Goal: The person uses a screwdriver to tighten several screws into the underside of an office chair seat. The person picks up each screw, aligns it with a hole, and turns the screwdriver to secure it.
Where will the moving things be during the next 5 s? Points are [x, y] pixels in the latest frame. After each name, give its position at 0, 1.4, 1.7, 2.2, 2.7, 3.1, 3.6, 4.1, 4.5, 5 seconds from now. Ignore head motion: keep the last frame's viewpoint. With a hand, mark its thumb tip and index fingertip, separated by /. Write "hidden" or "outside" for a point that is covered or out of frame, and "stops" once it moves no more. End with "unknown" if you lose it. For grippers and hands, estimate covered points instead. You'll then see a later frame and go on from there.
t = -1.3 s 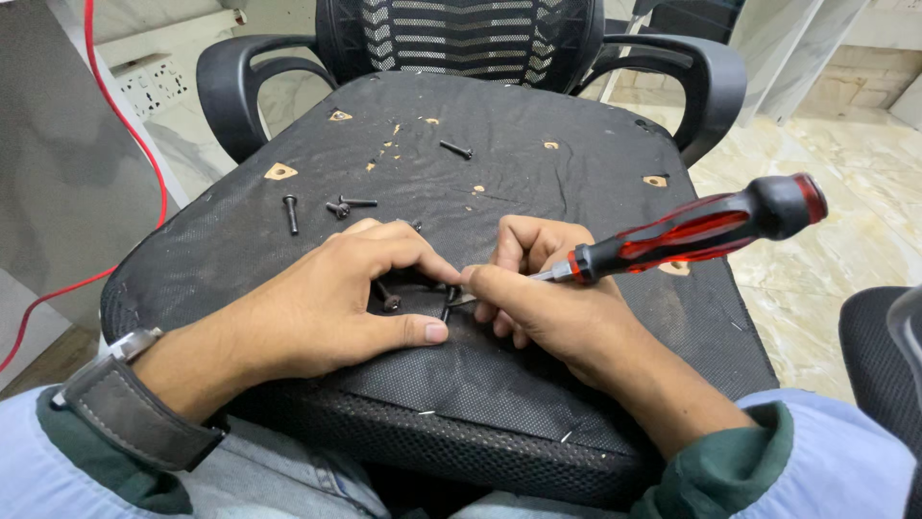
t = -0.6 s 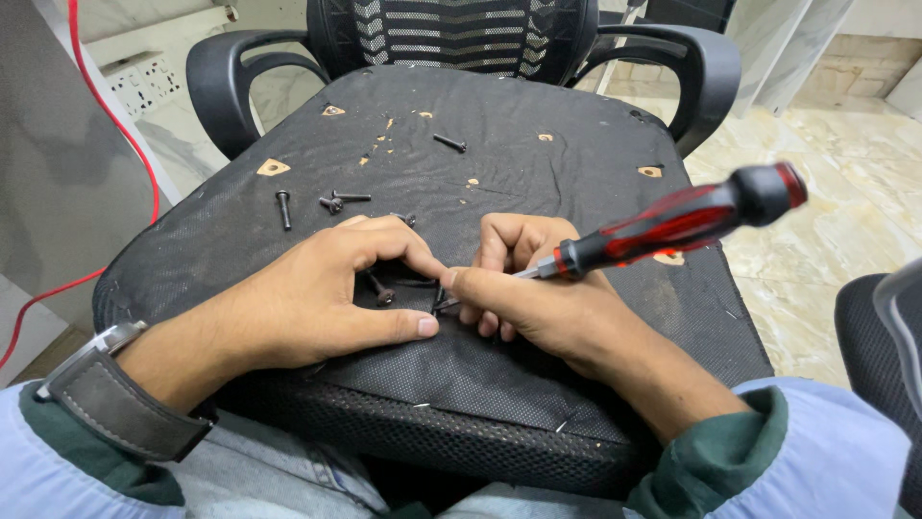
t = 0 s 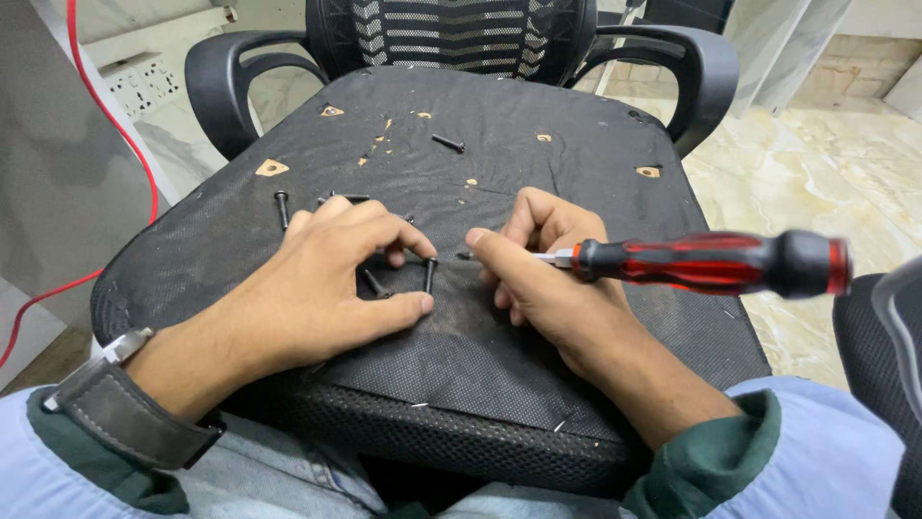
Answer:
red and black screwdriver: [670, 262] [694, 270] [677, 264] [652, 255] [632, 273] [635, 253] [637, 251] [642, 255] [635, 246] [634, 260]
black screw: [429, 275] hidden hidden [382, 212] stops
black screw: [448, 143] [447, 240] [442, 252] [436, 298] [435, 299] [434, 299] [434, 297] [434, 292] [433, 301] hidden
left hand: [419, 317]/[427, 260] [420, 255]/[435, 222] [443, 279]/[456, 235] [426, 324]/[442, 283] stops
right hand: [472, 231]/[507, 253] [492, 228]/[523, 249] [479, 241]/[510, 260] [440, 279]/[477, 281] [430, 285]/[471, 292] [436, 279]/[474, 290] [438, 277]/[476, 286] [443, 267]/[477, 278] [436, 284]/[478, 291] [434, 287]/[475, 292]

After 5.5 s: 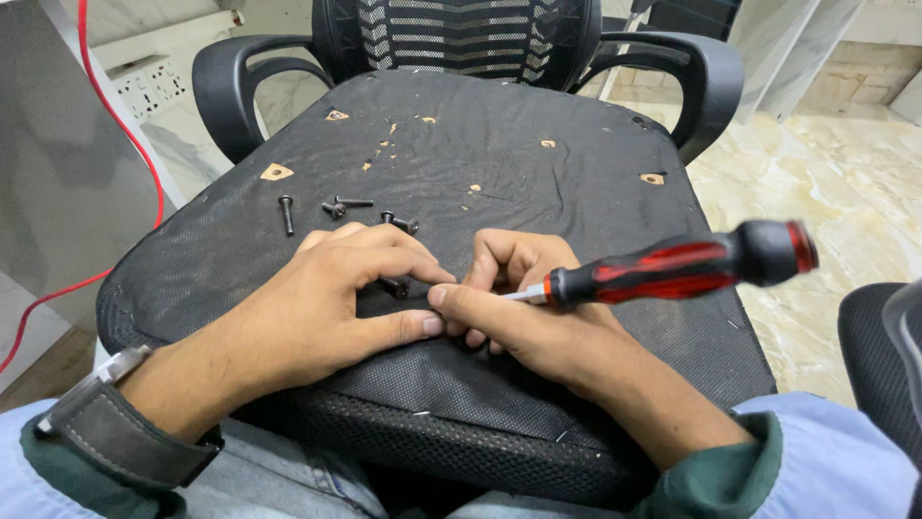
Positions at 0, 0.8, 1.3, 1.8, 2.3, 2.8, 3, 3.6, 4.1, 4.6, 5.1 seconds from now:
red and black screwdriver: [638, 274] [646, 274] [650, 266] [678, 245] [671, 230] [661, 252] [656, 274] [664, 255] [667, 257] [663, 262] [649, 236]
left hand: [431, 330]/[440, 289] [432, 329]/[438, 290] [435, 329]/[442, 288] [449, 327]/[465, 285] [481, 356]/[463, 323] [447, 337]/[461, 284] [444, 336]/[452, 286] [444, 337]/[446, 284] [446, 337]/[445, 286] [443, 340]/[446, 288] [441, 342]/[447, 299]
right hand: [436, 293]/[477, 298] [451, 266]/[486, 281] [450, 263]/[486, 276] [484, 253]/[515, 265] [504, 243]/[521, 257] [475, 269]/[503, 285] [467, 268]/[499, 283] [466, 267]/[495, 274] [465, 273]/[496, 281] [467, 269]/[498, 279] [463, 284]/[498, 292]

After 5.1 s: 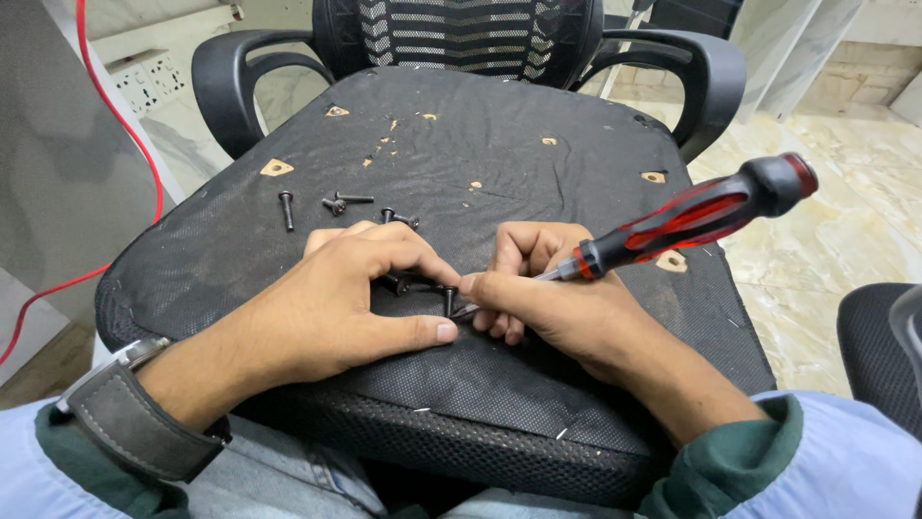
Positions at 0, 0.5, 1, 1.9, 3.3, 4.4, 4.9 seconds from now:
red and black screwdriver: [653, 235] [666, 253] [647, 233] [661, 246] [667, 254] [660, 241] [658, 238]

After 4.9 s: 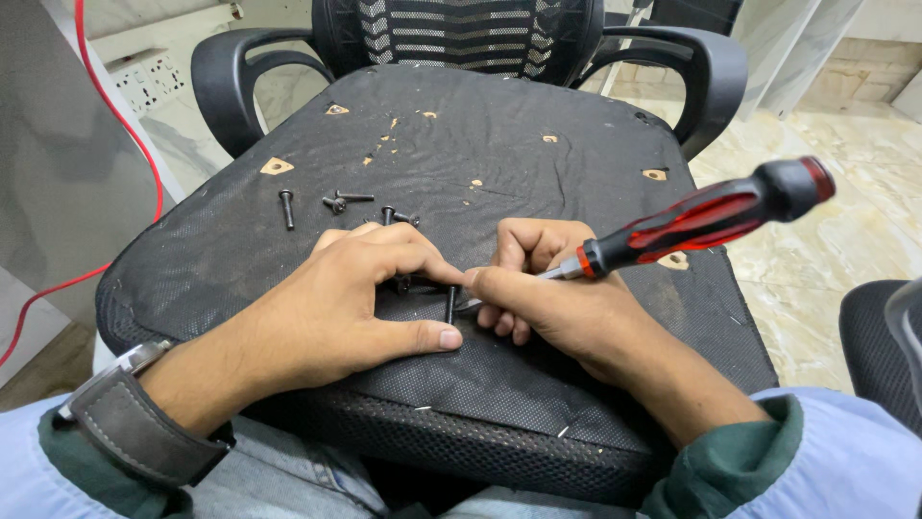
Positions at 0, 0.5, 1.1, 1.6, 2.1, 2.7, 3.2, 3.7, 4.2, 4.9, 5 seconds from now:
red and black screwdriver: [660, 235] [665, 237] [663, 226] [683, 237] [681, 244] [687, 250] [689, 255] stops
black screw: [451, 304] [453, 300] [454, 301] [463, 306] [450, 303] [466, 304] [468, 307] [479, 336] [483, 315] [475, 334] [474, 334]
left hand: [450, 351]/[451, 292] [447, 346]/[461, 282] [451, 341]/[464, 297] [478, 349]/[475, 293] [478, 343]/[467, 302] [474, 339]/[469, 295] [468, 341]/[467, 293] [476, 330]/[477, 292] [462, 314]/[463, 295] [475, 322]/[455, 301] [473, 323]/[454, 300]
right hand: [471, 278]/[506, 290] [476, 270]/[508, 285] [484, 273]/[519, 285] [494, 262]/[524, 283] [494, 261]/[517, 285] [494, 260]/[521, 283] [494, 258]/[521, 281] stops

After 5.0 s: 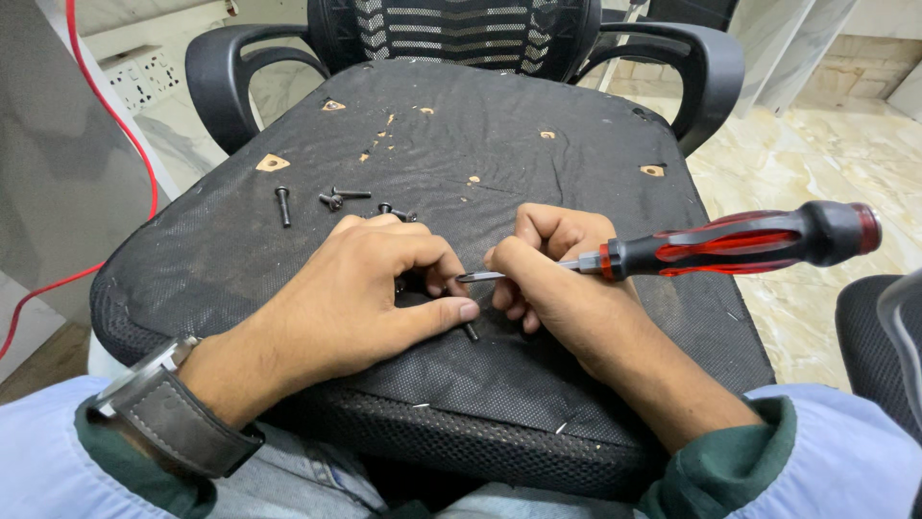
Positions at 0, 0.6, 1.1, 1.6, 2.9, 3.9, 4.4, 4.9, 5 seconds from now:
red and black screwdriver: [691, 249] [689, 243] [671, 239] [672, 253] [666, 245] [663, 249] [654, 240] stops
black screw: [470, 329] [460, 327] [442, 315] [446, 313] [446, 313] [448, 308] stops
left hand: [469, 317]/[450, 294] [468, 326]/[449, 291] [435, 326]/[453, 278] [433, 323]/[448, 290] [437, 318]/[447, 294] [450, 344]/[456, 291] stops
right hand: [491, 247]/[521, 272] [494, 252]/[517, 277] [482, 263]/[507, 283] [460, 273]/[500, 281] [457, 276]/[500, 282] [463, 273]/[498, 284] [459, 280]/[500, 286] [466, 270]/[500, 282] [465, 275]/[503, 285]

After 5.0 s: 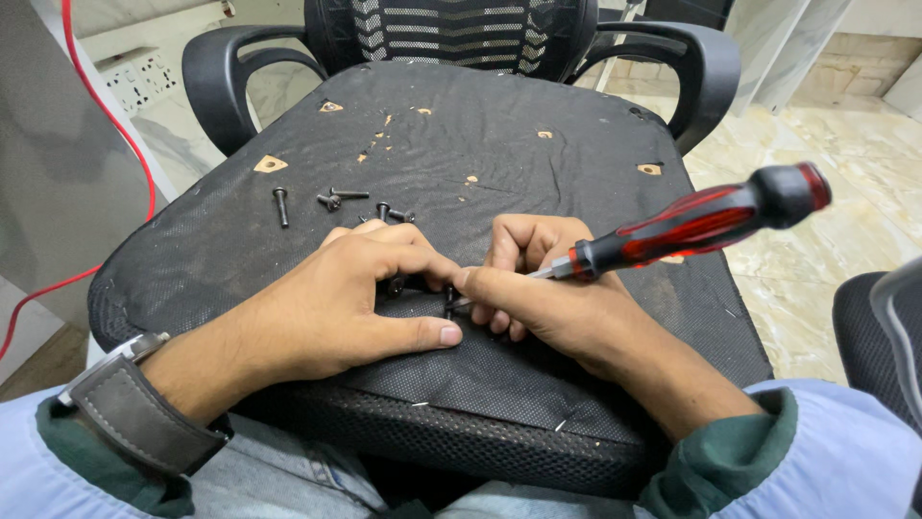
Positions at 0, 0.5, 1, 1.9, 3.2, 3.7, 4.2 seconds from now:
red and black screwdriver: [653, 238] [652, 234] [686, 157] [653, 152] [686, 133] [673, 123] [640, 115]
black screw: [449, 304] [451, 304] [438, 313] [468, 241] [517, 255] [527, 259] [529, 258]
left hand: [449, 340]/[453, 292] [443, 344]/[461, 292] [419, 328]/[419, 307] [460, 240]/[476, 228] [518, 277]/[512, 268] [527, 283]/[515, 267] [528, 280]/[520, 267]
right hand: [462, 275]/[500, 285] [466, 278]/[503, 287] [560, 215]/[541, 197] [614, 171]/[612, 226] [598, 172]/[586, 190] [600, 173]/[591, 183] [577, 181]/[575, 195]

